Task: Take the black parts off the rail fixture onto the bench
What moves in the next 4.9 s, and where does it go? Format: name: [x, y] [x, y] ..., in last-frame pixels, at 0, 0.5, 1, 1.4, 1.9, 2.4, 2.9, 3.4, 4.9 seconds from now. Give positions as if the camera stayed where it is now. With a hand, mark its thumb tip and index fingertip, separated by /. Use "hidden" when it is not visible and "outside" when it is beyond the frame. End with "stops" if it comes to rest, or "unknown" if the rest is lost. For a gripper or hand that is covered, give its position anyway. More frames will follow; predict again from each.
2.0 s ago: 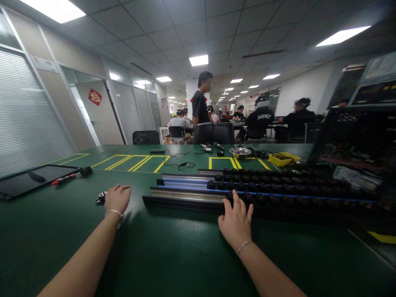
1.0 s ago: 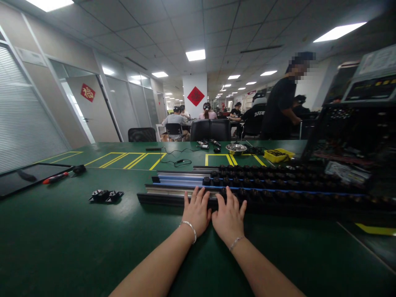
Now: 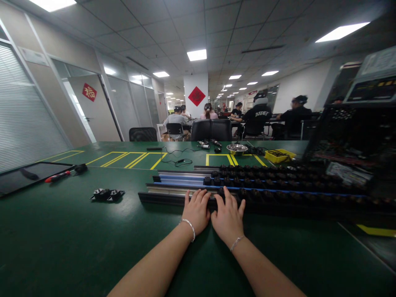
black plastic part: [221, 195] [219, 194] [214, 194] [211, 194] [208, 193] [206, 193] [204, 192] [200, 192] [188, 191]
left hand: [207, 210]/[211, 194] [207, 209]/[211, 194] [207, 209]/[210, 194] [207, 209]/[211, 190] [210, 209]/[215, 192] [209, 210]/[211, 194] [206, 209]/[211, 193] [205, 207]/[207, 192] [199, 197]/[195, 190]

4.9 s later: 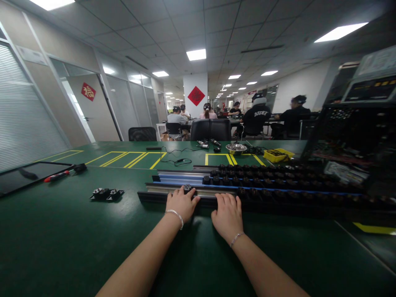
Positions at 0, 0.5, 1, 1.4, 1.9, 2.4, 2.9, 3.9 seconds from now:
black plastic part: [187, 190] [182, 190] [178, 189] [173, 189] [169, 188] [164, 187] [159, 187] hidden
left hand: [198, 196]/[194, 189] [193, 196]/[189, 188] [189, 196]/[185, 188] [184, 195]/[179, 188] [180, 193]/[175, 188] [175, 191]/[171, 187] [171, 189]/[166, 187] [163, 188]/[160, 187]

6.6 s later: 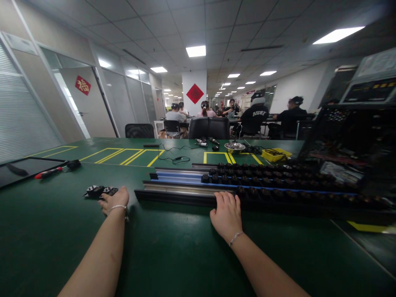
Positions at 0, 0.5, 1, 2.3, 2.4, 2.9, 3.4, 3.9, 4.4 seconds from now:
black plastic part: [241, 193] [239, 193] [237, 192] [229, 192] [228, 191] [225, 191] [223, 191] [222, 191] [220, 190]
right hand: [216, 208]/[214, 194] [228, 198]/[235, 184] [227, 204]/[229, 190] [222, 204]/[220, 191] [221, 204]/[220, 191] [220, 205]/[218, 190] [219, 205]/[218, 190] [219, 206]/[216, 191] [217, 207]/[213, 192]

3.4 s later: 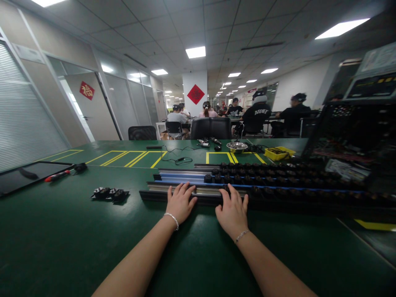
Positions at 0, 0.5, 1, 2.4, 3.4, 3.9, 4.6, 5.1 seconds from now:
black plastic part: [226, 191] [225, 191] [223, 190] [219, 190] [212, 190] [210, 190] [204, 189] [203, 189]
right hand: [223, 204]/[221, 190] [222, 205]/[219, 191] [220, 206]/[216, 191] [219, 207]/[214, 194] [217, 210]/[209, 196] stops

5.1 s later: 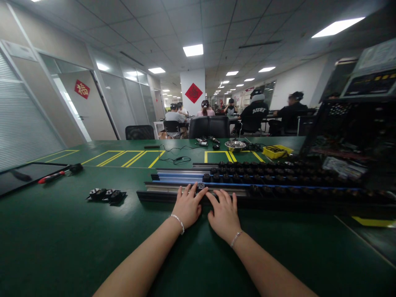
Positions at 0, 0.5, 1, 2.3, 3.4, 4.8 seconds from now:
black plastic part: [201, 189] [199, 188] [191, 188] [176, 188] [160, 188] [147, 186]
left hand: [197, 206]/[207, 189] [196, 205]/[205, 190] [193, 201]/[196, 191] [182, 206]/[179, 189] [171, 201]/[164, 189] [159, 195]/[152, 188]

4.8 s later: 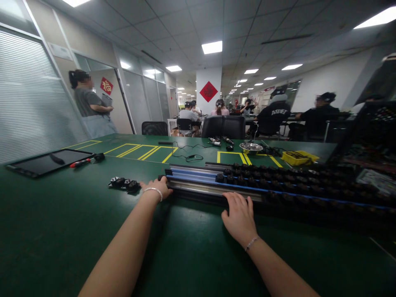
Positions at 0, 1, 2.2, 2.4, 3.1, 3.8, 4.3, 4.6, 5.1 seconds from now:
black plastic part: [134, 187] [134, 187] [134, 187] [127, 187] [122, 188] stops
black plastic part: [162, 179] [161, 178] [149, 183] [140, 183] [135, 188] stops
left hand: [173, 189]/[166, 182] [170, 184]/[166, 178] [149, 176]/[148, 184] [146, 178]/[142, 185] [185, 178]/[184, 171] [215, 193]/[210, 183] [216, 193]/[214, 187] stops

